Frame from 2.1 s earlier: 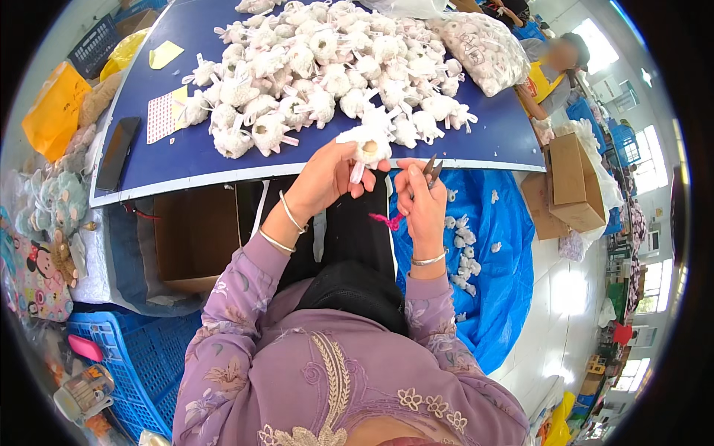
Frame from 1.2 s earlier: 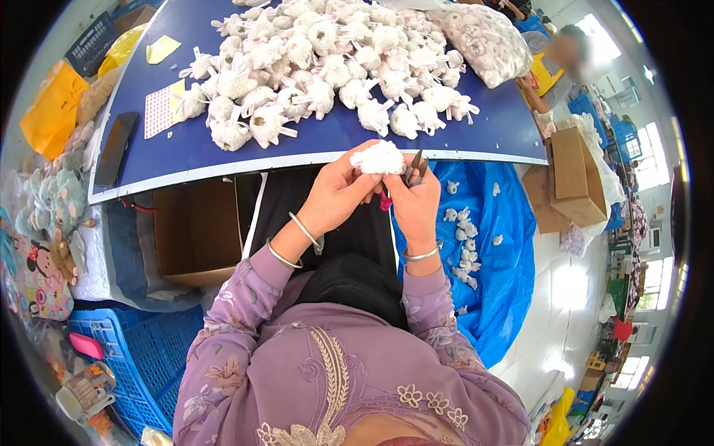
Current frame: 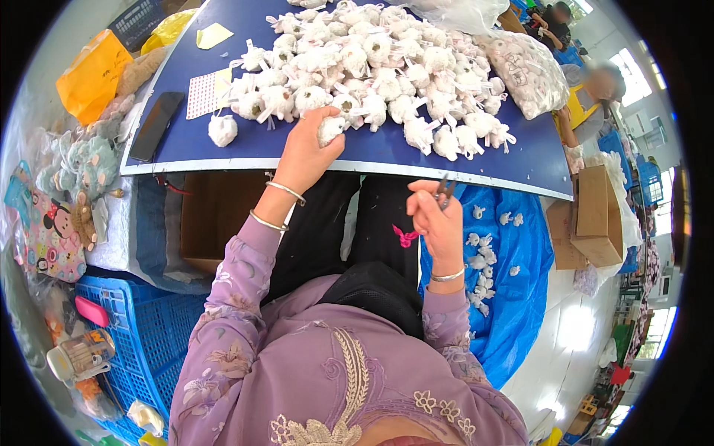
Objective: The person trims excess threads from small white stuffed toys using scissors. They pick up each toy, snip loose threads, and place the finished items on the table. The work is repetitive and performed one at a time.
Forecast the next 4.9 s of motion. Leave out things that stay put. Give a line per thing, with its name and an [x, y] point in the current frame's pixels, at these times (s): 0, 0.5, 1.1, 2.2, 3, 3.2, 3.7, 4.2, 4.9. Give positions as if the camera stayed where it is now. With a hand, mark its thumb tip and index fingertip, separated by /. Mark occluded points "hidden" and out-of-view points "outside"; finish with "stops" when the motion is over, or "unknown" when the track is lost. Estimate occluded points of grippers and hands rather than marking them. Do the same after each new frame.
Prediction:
thread snips with pink cord: [442, 194] [438, 178] [457, 188] [450, 204] [439, 199] [427, 200] [411, 189] [428, 190] [426, 193]
small white stuffed toy: [330, 129] [395, 179] [396, 181] [392, 185] [384, 176] [379, 175] [376, 173] [380, 184] [381, 180]
left hand: [341, 136]/[337, 110] [385, 151]/[410, 157] [391, 171]/[404, 165] [384, 190]/[404, 163] [388, 181]/[393, 157] [373, 160]/[381, 149] [377, 167]/[381, 155] [376, 165]/[388, 159] [367, 156]/[388, 157]
right hand: [422, 193]/[413, 187] [409, 171]/[408, 163] [432, 178]/[424, 180] [422, 194]/[420, 197] [413, 196]/[414, 196] [399, 201]/[402, 200] [398, 191]/[403, 184] [399, 186]/[397, 188] [400, 189]/[400, 191]

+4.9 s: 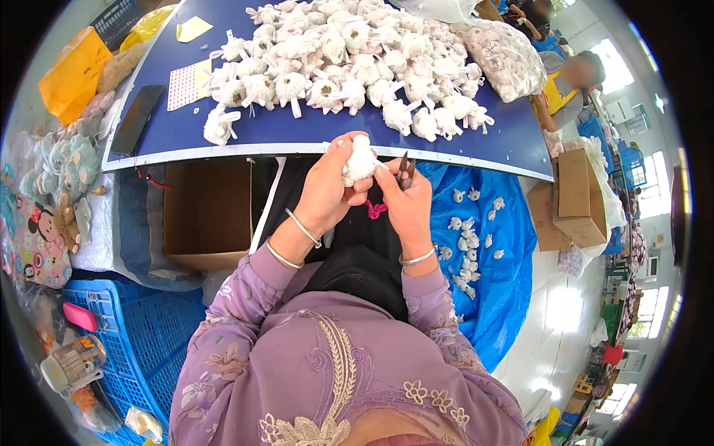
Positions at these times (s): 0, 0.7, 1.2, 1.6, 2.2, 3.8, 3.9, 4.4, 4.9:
thread snips with pink cord: [405, 173] [322, 110] [252, 81] [226, 90] [222, 96] [250, 81] [249, 82] [245, 84] [258, 75]
sheet of red stickers: [189, 85] [189, 85] [189, 85] [189, 85] [192, 97] [216, 119] stops
small white stuffed toy: [359, 162] [224, 162] [180, 177] [177, 126] [208, 139] [238, 177] [239, 177] [243, 176] [207, 160]
small white stuffed toy: [219, 126] [219, 126] [214, 93] hidden hidden hidden hidden hidden hidden
left hand: [345, 139]/[365, 140] [205, 155]/[222, 141] [165, 172]/[181, 159] [179, 124]/[180, 108] [204, 145]/[200, 125] [232, 185]/[220, 151] [233, 187]/[221, 154] [237, 187]/[224, 152] [211, 155]/[216, 133]
right hand: [379, 170]/[378, 173] [302, 115]/[295, 123] [243, 84]/[244, 74] [225, 95]/[221, 88] [217, 103]/[218, 99] [236, 92]/[238, 111] [238, 89]/[240, 109] [235, 90]/[234, 114] [247, 74]/[240, 96]

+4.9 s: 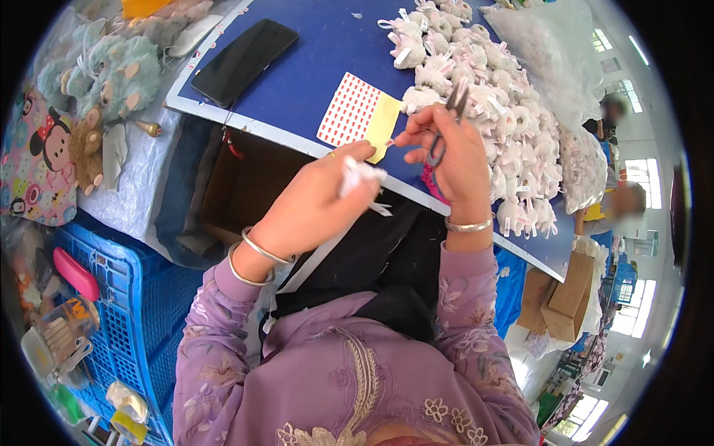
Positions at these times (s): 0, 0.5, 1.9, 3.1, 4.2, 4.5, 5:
thread snips with pink cord: [451, 117] [520, 197] [499, 257] [489, 253] [501, 254] [504, 255] [511, 275]
small white stuffed toy: [358, 178] [385, 176] [415, 179] hidden [254, 206] stops
left hand: [375, 183]/[375, 148] [390, 194]/[417, 165] [450, 217]/[452, 184] [344, 197]/[352, 190] [475, 227]/[474, 247] [484, 245]/[484, 241] [488, 237]/[481, 233]
right hand: [439, 106]/[416, 121] [513, 183]/[475, 193] [505, 242]/[483, 241] [482, 251]/[457, 256] [473, 260]/[484, 237] [494, 249]/[484, 239] [497, 257]/[495, 256]

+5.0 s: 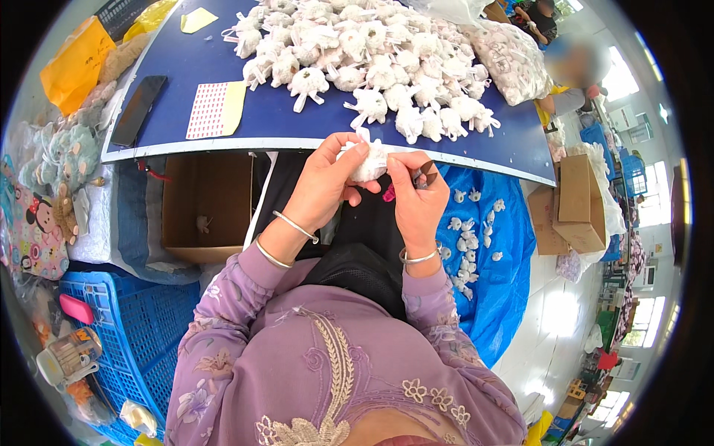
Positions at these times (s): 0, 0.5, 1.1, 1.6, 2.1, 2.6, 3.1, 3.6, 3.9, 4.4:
thread snips with pink cord: [424, 175] [429, 163] [472, 175] [429, 148] [437, 162] [425, 179] [444, 159] [436, 159] [426, 161] [431, 169]
small white stuffed toy: [366, 161] [366, 158] [513, 156] hidden hidden hidden hidden hidden hidden hidden
small white stuffed toy: [408, 124] [408, 124] [408, 124] [410, 121] [387, 158] [379, 157] [389, 166] [386, 152] [381, 159] [389, 157]
left hand: [362, 145]/[364, 147] [355, 141]/[357, 148] [347, 147]/[362, 144] [361, 160]/[370, 160] [394, 176]/[387, 148] [383, 165]/[377, 144] [375, 149]/[388, 152] [374, 159]/[378, 133] [374, 175]/[378, 147] [386, 180]/[377, 135]
right hand: [391, 162]/[391, 163] [397, 160]/[396, 157] [477, 159]/[470, 151] [412, 140]/[415, 144] [407, 158]/[409, 155] [395, 174]/[401, 181] [418, 155]/[411, 163] [411, 152]/[409, 152] [397, 160]/[399, 153] [405, 167]/[412, 164]

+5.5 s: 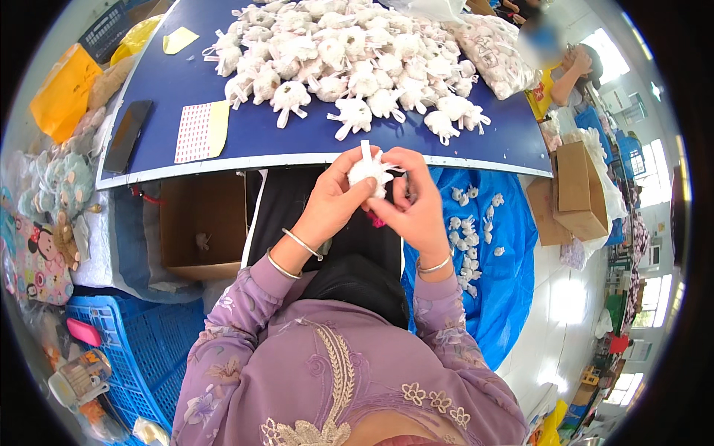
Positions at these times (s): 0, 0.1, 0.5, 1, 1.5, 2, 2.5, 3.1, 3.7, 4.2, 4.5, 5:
thread snips with pink cord: [409, 190] [427, 178] [427, 168] [417, 161] [463, 162] [420, 156] [381, 151] [403, 149] [409, 153] [419, 166] [426, 165] [450, 159]
small white stuffed toy: [369, 175] [363, 175] [360, 173] [359, 183] [429, 168] hidden hidden hidden hidden hidden hidden hidden
small white stuffed toy: [354, 115] [354, 115] [354, 115] [354, 115] [354, 115] [351, 113] [342, 157] [366, 184] [360, 171] [364, 177] [351, 172] [347, 179]
left hand: [372, 182]/[370, 146] [367, 185]/[369, 150] [365, 188]/[367, 148] [347, 159]/[375, 172] [337, 162]/[366, 183] [340, 173]/[357, 183] [351, 170]/[342, 138] [370, 198]/[369, 170] [366, 191]/[361, 159] [365, 195]/[362, 167] [357, 189]/[351, 160] [353, 195]/[349, 165]
right hand: [376, 200]/[388, 162] [390, 184]/[401, 154] [392, 168]/[390, 161] [386, 161]/[383, 161] [444, 157]/[430, 147] [350, 133]/[358, 107] [357, 158]/[348, 151] [371, 148]/[375, 159] [384, 151]/[378, 159] [392, 157]/[390, 166] [400, 159]/[396, 165] [425, 149]/[421, 162]

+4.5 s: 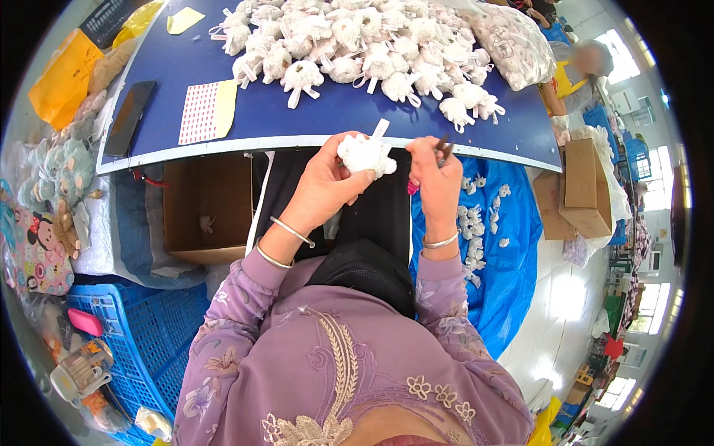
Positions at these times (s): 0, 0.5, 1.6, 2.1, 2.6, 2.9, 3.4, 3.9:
thread snips with pink cord: [442, 153] [468, 148] [430, 150] [424, 158] [419, 150] [527, 168] [432, 104] [421, 147]
small white stuffed toy: [366, 156] [361, 163] [368, 166] [369, 170] [369, 177] [605, 172] hidden hidden
small white stuffed toy: [397, 87] [397, 87] [397, 87] [397, 87] [397, 87] [397, 87] [396, 96] [363, 146]
left hand: [371, 174]/[365, 143] [366, 180]/[363, 149] [369, 186]/[370, 151] [360, 184]/[373, 153] [359, 179]/[376, 171] [352, 164]/[366, 157] [352, 161]/[360, 151] [368, 164]/[355, 124]
right hand: [416, 145]/[411, 151] [442, 136]/[437, 149] [398, 142]/[397, 141] [390, 160]/[392, 159] [385, 154]/[388, 153] [548, 159]/[530, 142] [414, 99]/[414, 99] [389, 152]/[390, 131]

